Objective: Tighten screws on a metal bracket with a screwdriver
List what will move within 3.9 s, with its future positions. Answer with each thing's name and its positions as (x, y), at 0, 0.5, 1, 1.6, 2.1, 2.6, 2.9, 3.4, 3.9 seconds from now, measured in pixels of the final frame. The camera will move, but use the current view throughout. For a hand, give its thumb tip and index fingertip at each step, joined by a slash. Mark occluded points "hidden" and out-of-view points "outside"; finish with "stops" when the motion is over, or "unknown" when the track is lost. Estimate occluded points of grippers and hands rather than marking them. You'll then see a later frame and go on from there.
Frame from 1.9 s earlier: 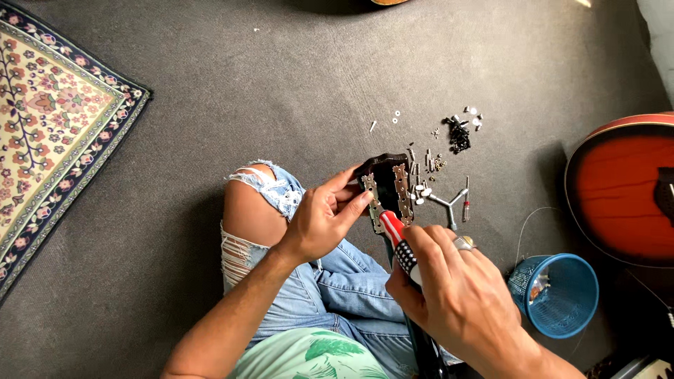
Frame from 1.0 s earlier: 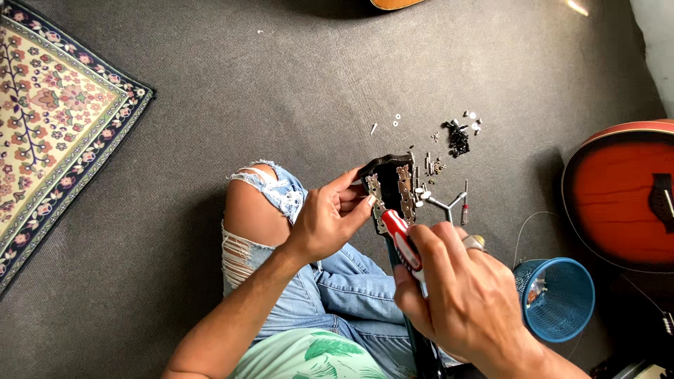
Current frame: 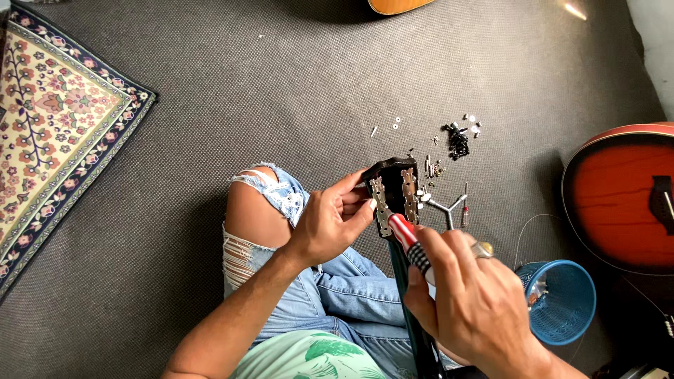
right hand: (412, 271)/(421, 229) (412, 256)/(420, 224) (411, 257)/(430, 228) (421, 254)/(441, 231) (419, 256)/(428, 240) (415, 265)/(427, 234) (412, 267)/(428, 230) (405, 258)/(437, 243) (411, 262)/(430, 233)

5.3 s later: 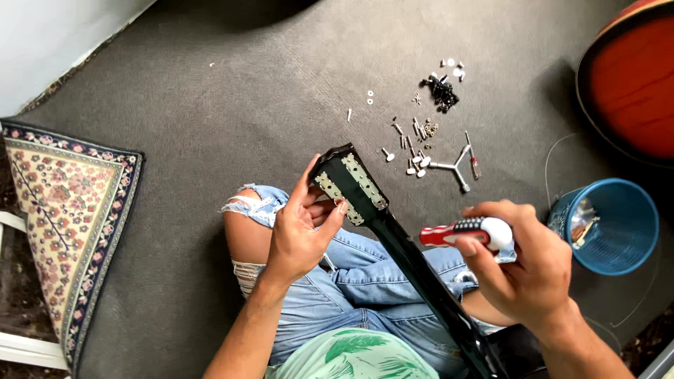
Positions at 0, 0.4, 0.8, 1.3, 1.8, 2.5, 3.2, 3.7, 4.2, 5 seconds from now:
black guitar: (413, 263) (428, 271) (428, 262) (412, 238) (407, 237) (407, 237) (394, 241) (382, 257) (383, 263) (383, 264)
stars-and-stripes screwdriver: (459, 234) (495, 156) (443, 114) (422, 105) (420, 101) (421, 102) (424, 183) (374, 220) (363, 224) (366, 216)
left hand: (345, 209)/(317, 158) (342, 210)/(315, 159) (340, 208)/(305, 157) (334, 198)/(303, 152) (333, 199)/(302, 154) (334, 200)/(304, 153) (335, 204)/(312, 155) stops
right hand: (462, 240)/(475, 216) (501, 133)/(498, 140) (436, 114)/(435, 116) (420, 106)/(426, 106) (420, 105)/(422, 98) (414, 106)/(424, 99) (394, 185)/(393, 181) (349, 209)/(342, 202) (352, 217)/(332, 200) (365, 224)/(337, 186)

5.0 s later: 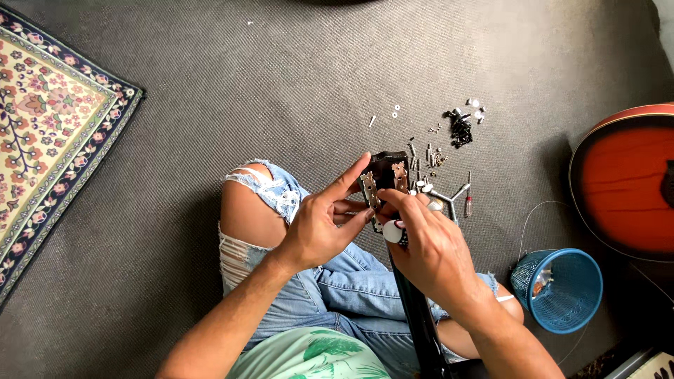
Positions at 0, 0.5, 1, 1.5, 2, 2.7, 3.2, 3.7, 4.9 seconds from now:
black guitar: (409, 284) (410, 285) (412, 288) (414, 288) (412, 278) (413, 276) (413, 276) (411, 281) (408, 300)
stars-and-stripes screwdriver: (397, 232) (404, 236) (403, 237) (406, 231) (443, 248) (437, 240) (434, 240) (409, 238) (387, 221)
left hand: (368, 216)/(365, 156) (373, 219)/(367, 155) (375, 220)/(369, 155) (375, 220)/(369, 155) (379, 217)/(371, 154) (379, 217)/(370, 153) (379, 218)/(370, 155) (376, 209)/(367, 147) (365, 202)/(359, 142)
right hand: (390, 239)/(380, 195) (385, 224)/(385, 202) (382, 224)/(387, 204) (387, 221)/(394, 194) (415, 239)/(416, 223) (431, 247)/(450, 231) (423, 248)/(445, 230) (400, 255)/(410, 230) (386, 241)/(392, 216)

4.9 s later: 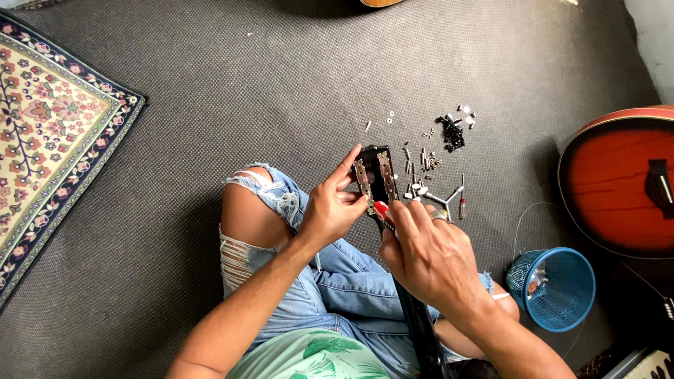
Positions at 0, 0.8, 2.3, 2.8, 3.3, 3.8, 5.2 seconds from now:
black guitar: (406, 292) (406, 294) (425, 280) (419, 278) (426, 257) (396, 248) (399, 254)
stars-and-stripes screwdriver: (384, 214) (384, 215) (458, 293) (421, 309) (431, 275) (407, 270) (420, 175)
left hand: (363, 198)/(356, 141) (367, 199)/(356, 143) (375, 180)/(366, 142) (380, 176)/(369, 136) (365, 118)/(354, 75) (323, 130)/(335, 92) (305, 98)/(358, 95)
right hand: (384, 233)/(389, 209) (382, 233)/(395, 217) (441, 287)/(454, 289) (403, 316)/(424, 282) (413, 291)/(432, 255) (394, 288)/(409, 247) (414, 187)/(435, 162)

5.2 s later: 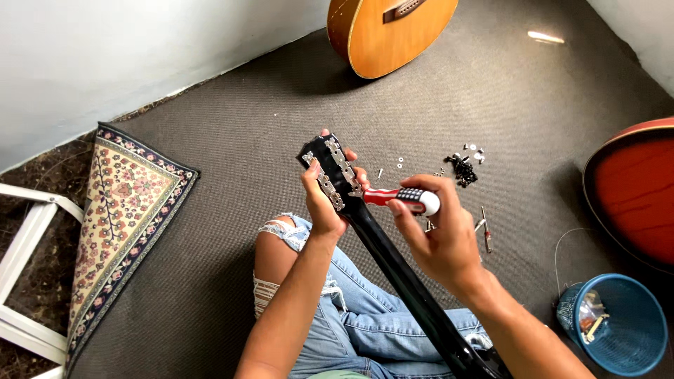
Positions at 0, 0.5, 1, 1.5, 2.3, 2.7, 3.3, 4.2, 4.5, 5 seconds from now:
stars-and-stripes screwdriver: (398, 198) (376, 198) (372, 199) (360, 195) (350, 193) (348, 193) (344, 193) (345, 195) (353, 193) (452, 184)
left hand: (306, 153)/(349, 145) (307, 154)/(351, 146) (304, 156)/(350, 146) (313, 159)/(343, 147) (317, 163)/(345, 155) (318, 163)/(343, 154) (318, 169)/(334, 160) (310, 166)/(336, 158) (309, 165)/(340, 154) (304, 178)/(320, 148)
right hand: (394, 208)/(408, 186) (371, 206)/(384, 186) (367, 207)/(379, 185) (355, 209)/(359, 179) (348, 204)/(361, 187) (350, 206)/(349, 173) (343, 206)/(345, 170) (338, 206)/(350, 184) (346, 205)/(368, 185) (455, 185)/(460, 173)

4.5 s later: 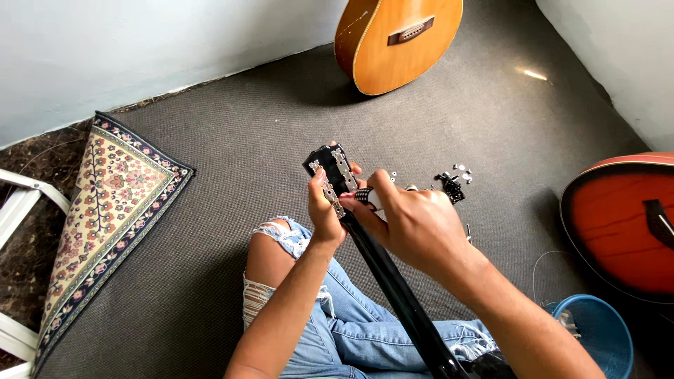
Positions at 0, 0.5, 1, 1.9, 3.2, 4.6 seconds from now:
black guitar: (391, 280) (388, 279) (405, 289) (389, 288) (404, 270) (410, 289)
stars-and-stripes screwdriver: (361, 196) (451, 195) (483, 191) (446, 202) (418, 215) (387, 224)
left hand: (316, 168)/(346, 160) (309, 181)/(325, 154) (318, 189)/(318, 153) (312, 191)/(306, 168) (352, 158)/(352, 136) (368, 157)/(371, 132)
right hand: (354, 206)/(375, 190) (453, 196)/(459, 185) (477, 170)/(484, 176) (438, 201)/(441, 198) (394, 215)/(391, 208) (361, 212)/(362, 211)

